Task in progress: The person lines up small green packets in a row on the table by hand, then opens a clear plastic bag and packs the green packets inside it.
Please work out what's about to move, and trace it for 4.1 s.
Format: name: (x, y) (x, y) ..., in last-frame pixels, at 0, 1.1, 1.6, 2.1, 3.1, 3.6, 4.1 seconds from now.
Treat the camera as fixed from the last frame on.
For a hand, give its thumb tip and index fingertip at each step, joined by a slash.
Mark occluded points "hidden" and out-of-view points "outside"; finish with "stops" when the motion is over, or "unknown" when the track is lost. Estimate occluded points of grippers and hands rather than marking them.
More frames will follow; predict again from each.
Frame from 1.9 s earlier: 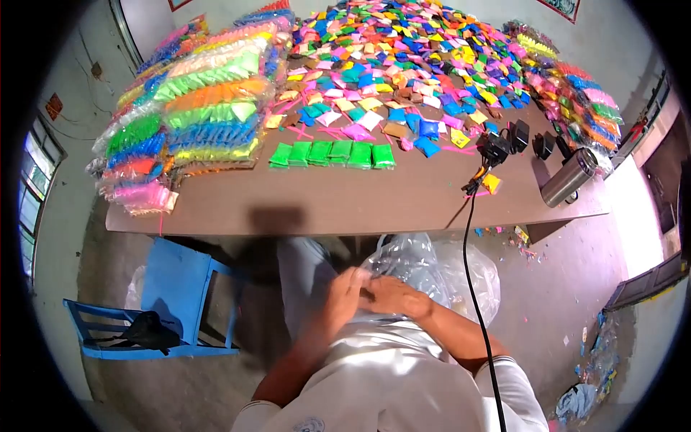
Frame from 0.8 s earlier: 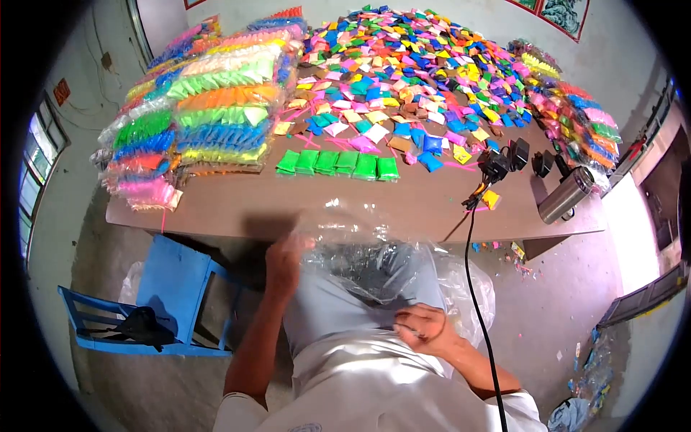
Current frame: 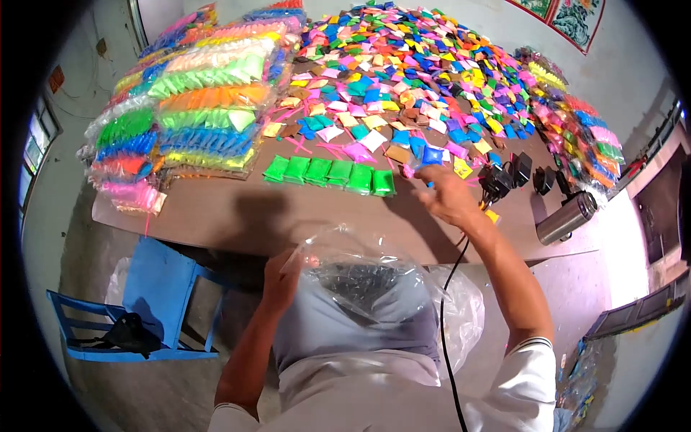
clear plastic bag: (362, 275) (367, 219) (375, 223) (370, 230) (369, 241) stops
stack of green packets: (383, 183) (409, 158) (409, 195) (411, 191) (401, 214) (424, 197) (424, 203)
left hand: (299, 255)/(310, 262) (294, 218)/(308, 230) (305, 220)/(318, 234) (300, 226)/(315, 241) stops
right hand: (423, 191)/(422, 174) (420, 153)/(413, 150) (420, 199)/(415, 176) (417, 182)/(419, 184) (404, 222)/(399, 214) (428, 203)/(428, 193) (425, 212)/(432, 198)

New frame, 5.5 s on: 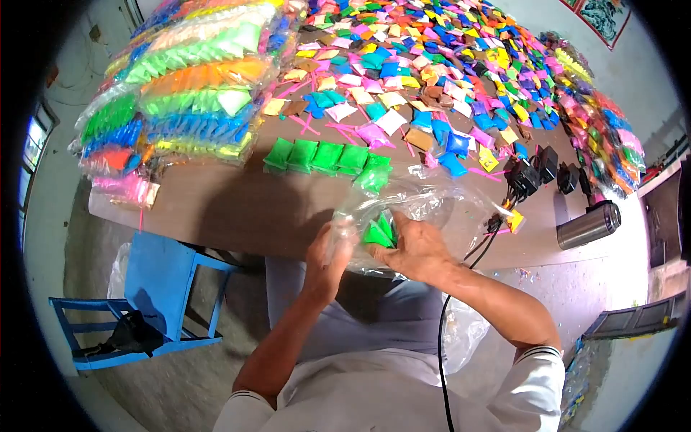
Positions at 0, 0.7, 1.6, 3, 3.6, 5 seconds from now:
clear plastic bag: (416, 219) (410, 226) (406, 233) (394, 238) (397, 242) (397, 234)
stack of green packets: (379, 232) (362, 248) (350, 266) (352, 262) (352, 259) (359, 255)
stack of green packets: (374, 173) (374, 173) (374, 173) (371, 172) (397, 166) (379, 238)
left hand: (341, 238)/(355, 238) (351, 236)/(353, 224) (354, 242)/(351, 227) stops
right hand: (375, 249)/(400, 232) (370, 262)/(381, 248) (362, 249)/(364, 244) (379, 188)/(372, 151) (397, 180)/(392, 147) (368, 238)/(382, 233)

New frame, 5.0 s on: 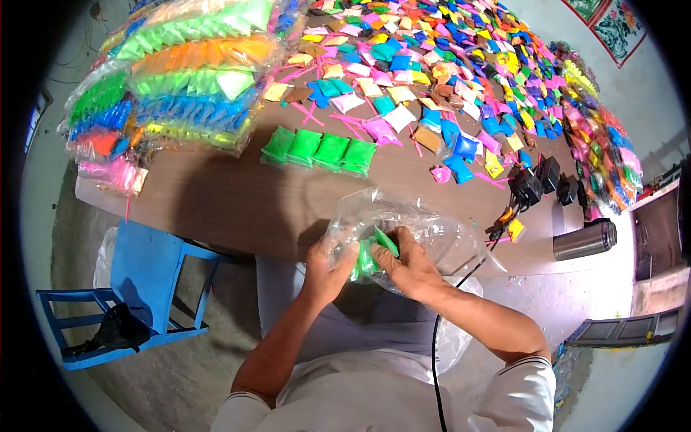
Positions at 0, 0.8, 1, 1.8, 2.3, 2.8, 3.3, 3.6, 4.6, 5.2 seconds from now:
stack of green packets: (384, 243) (374, 255) (373, 254) (372, 260) (372, 259) (374, 259) stops
stack of green packets: (357, 157) (357, 157) (357, 157) (357, 157) (353, 155) (443, 110) (412, 275) (402, 248) (400, 254) (398, 254)
right hand: (375, 244)/(387, 237) (381, 258)/(387, 259) (380, 258)/(390, 262) (387, 160)/(388, 137) (355, 174)/(358, 135) (439, 123)/(448, 109) (407, 293)/(426, 273) (396, 255)/(416, 248) (420, 272)/(431, 266) (333, 163)/(350, 140)

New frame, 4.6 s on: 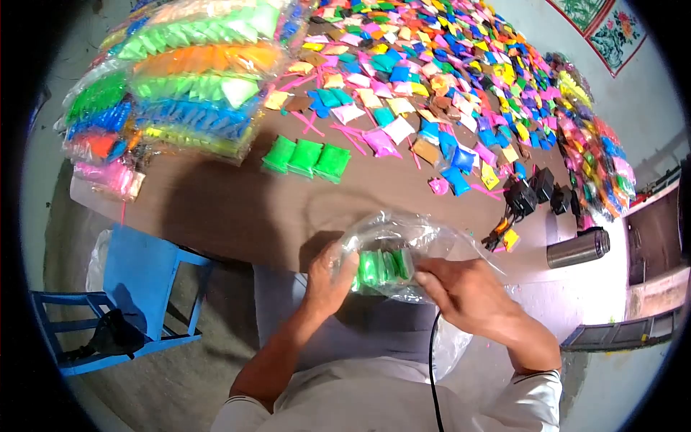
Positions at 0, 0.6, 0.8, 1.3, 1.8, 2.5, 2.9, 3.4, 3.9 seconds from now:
clear plastic bag: (402, 254) (402, 255) (396, 254) (403, 258) (405, 258) (405, 258) (405, 257) (407, 254) (382, 256)
stack of green packets: (331, 162) (331, 162) (326, 162) (384, 121) (427, 280) (408, 260) (407, 261) (417, 257) (410, 259)
right hand: (423, 283)/(433, 277) (335, 175)/(352, 152) (322, 186)/(317, 140) (389, 144)/(396, 123) (425, 301)/(438, 285) (419, 258)/(425, 262) (424, 264)/(429, 265) (372, 156)/(377, 143) (301, 178)/(315, 155)

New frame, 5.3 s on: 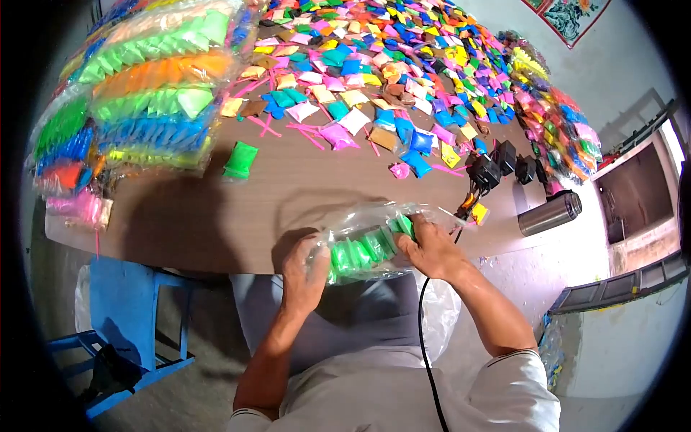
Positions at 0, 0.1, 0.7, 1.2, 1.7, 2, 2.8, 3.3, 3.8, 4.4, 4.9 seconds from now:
clear plastic bag: (376, 241) (373, 239) (376, 242) (368, 241) (355, 251) (346, 257) (378, 245) (373, 240) (372, 241) (371, 242) (380, 239)
stack of green packets: (402, 227) (396, 231) (392, 239) (398, 232) hidden hidden (399, 232) (393, 233) (390, 234) (391, 236) (399, 229)
stack of green packets: (240, 161) (240, 161) (240, 161) (240, 161) (240, 161) (233, 171) (421, 263) (411, 227) (407, 228) (404, 235) (413, 222)
right hand: (400, 234)/(410, 226) (394, 236)/(407, 230) (406, 241)/(410, 240) (420, 202)/(410, 206) (245, 170)/(253, 147) (237, 184)/(240, 164) (422, 281)/(416, 252) (409, 238)/(421, 219) (420, 232)/(420, 225) (418, 236)/(418, 237) (467, 261)/(459, 248)

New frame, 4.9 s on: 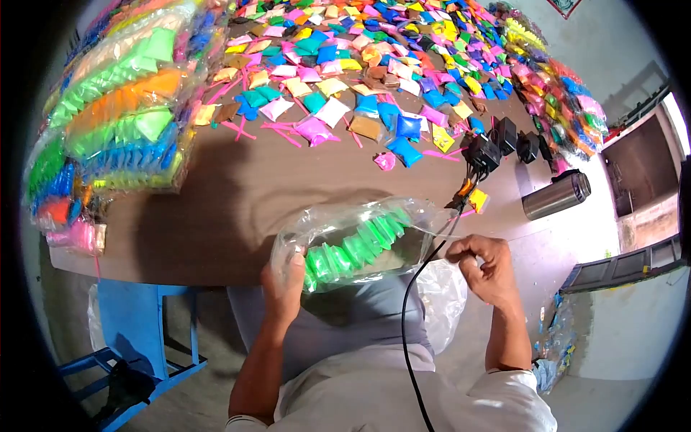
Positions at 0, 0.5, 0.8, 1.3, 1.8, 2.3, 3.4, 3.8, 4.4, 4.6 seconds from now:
clear plastic bag: (362, 243) (339, 218) (332, 210) (355, 205) (343, 195) (337, 190) (351, 199) (350, 201) (355, 206) (359, 207)
stack of green packets: (315, 267) (299, 259) (285, 242) (314, 236) hidden hidden hidden hidden hidden hidden
stack of green packets: (334, 260) (320, 255) (307, 237) (331, 234) hidden hidden hidden hidden hidden hidden
stack of green packets: (351, 252) (342, 247) (328, 232) (350, 230) hidden hidden hidden hidden hidden hidden
stack of green packets: (367, 241) (360, 236) (350, 226) (369, 225) hidden hidden hidden hidden hidden hidden
stack of green packets: (382, 230) (377, 226) (371, 220) (386, 220) hidden hidden hidden hidden hidden hidden
left hand: (300, 255)/(303, 246) (277, 240)/(293, 242) (224, 211)/(248, 218) (291, 218)/(287, 215) (325, 234)/(322, 230) (316, 210)/(310, 205) (315, 201)/(305, 212) (324, 213)/(313, 223) stops
right hand: (460, 263)/(450, 249) (405, 228)/(407, 202) (391, 206)/(397, 195) (419, 224)/(422, 214) (381, 230)/(379, 201) (375, 226)/(374, 189) (331, 232)/(337, 218) (369, 223)/(381, 206) (458, 151)/(428, 166) (457, 152)/(429, 174)

